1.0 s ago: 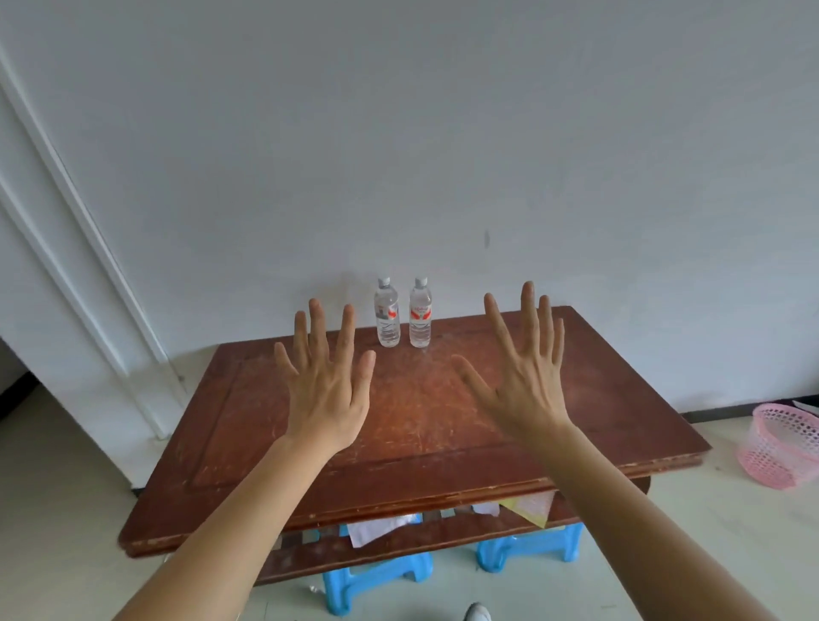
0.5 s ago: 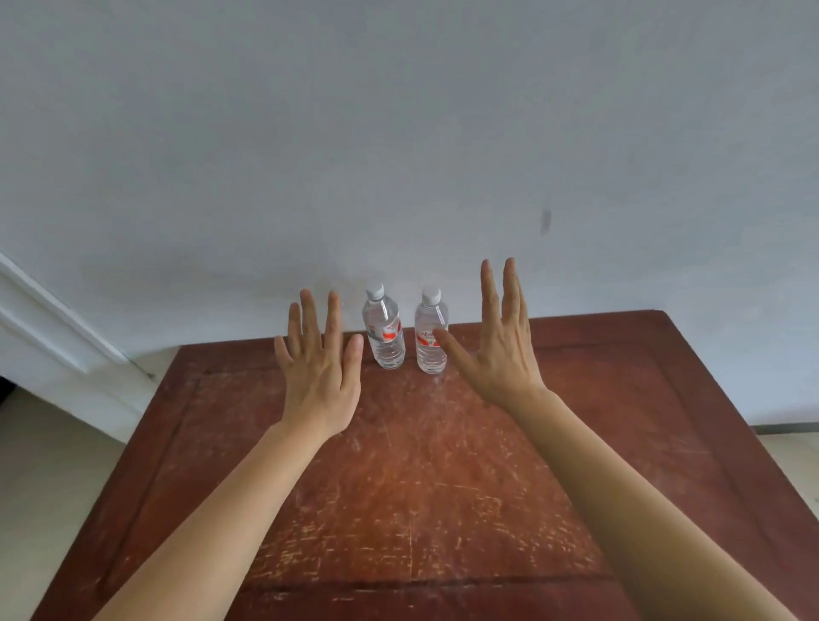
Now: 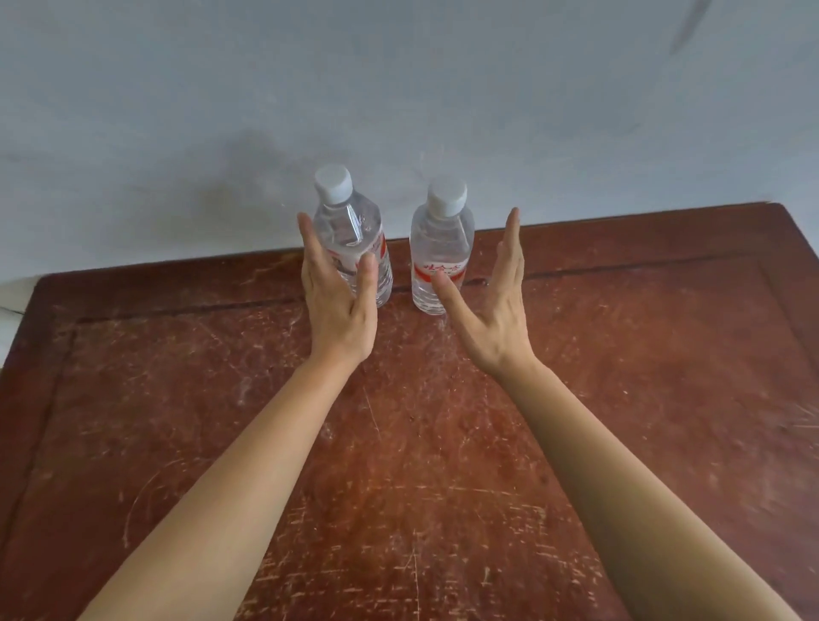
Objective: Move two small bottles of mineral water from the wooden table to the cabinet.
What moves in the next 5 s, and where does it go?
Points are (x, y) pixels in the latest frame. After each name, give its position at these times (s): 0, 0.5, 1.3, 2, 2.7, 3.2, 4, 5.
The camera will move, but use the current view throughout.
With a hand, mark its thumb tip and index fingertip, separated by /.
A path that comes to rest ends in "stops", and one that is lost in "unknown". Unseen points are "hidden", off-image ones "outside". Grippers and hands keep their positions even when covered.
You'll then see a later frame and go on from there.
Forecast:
small clear water bottle with white cap and red label: (353, 243) (350, 258) (355, 287) hidden hidden hidden hidden hidden
left hand: (371, 248)/(302, 216) (374, 275)/(308, 233) unknown
right hand: (435, 273)/(515, 208) (421, 282)/(473, 227) unknown

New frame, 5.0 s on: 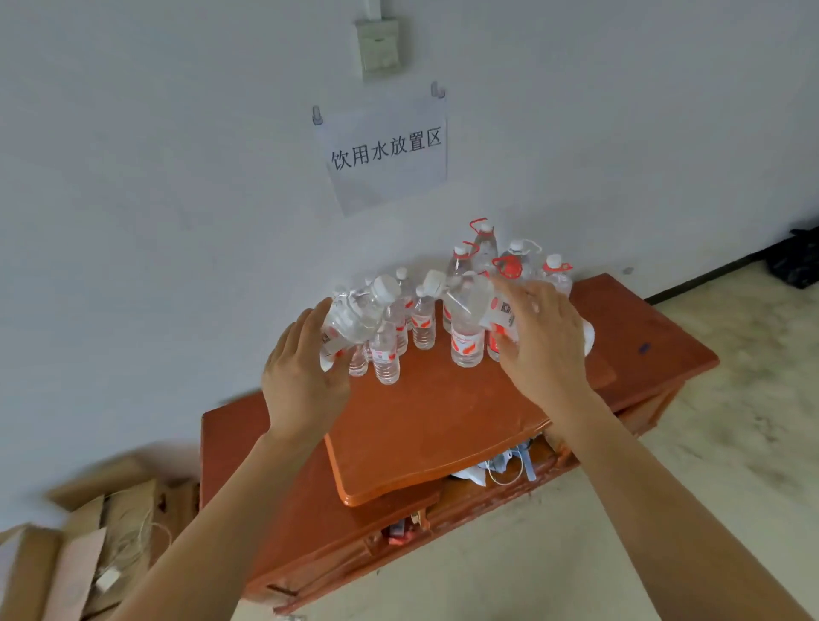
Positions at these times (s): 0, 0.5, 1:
small clear water bottle with white cap and red label: (348, 324) (341, 347) (363, 378)
small clear water bottle with white cap and red label: (505, 311) (431, 322) (420, 361)
left hand: (349, 350)/(325, 304) (351, 354)/(325, 333) (373, 389)/(352, 369)
right hand: (494, 330)/(498, 273) (421, 341)/(441, 309) (411, 368)/(437, 350)

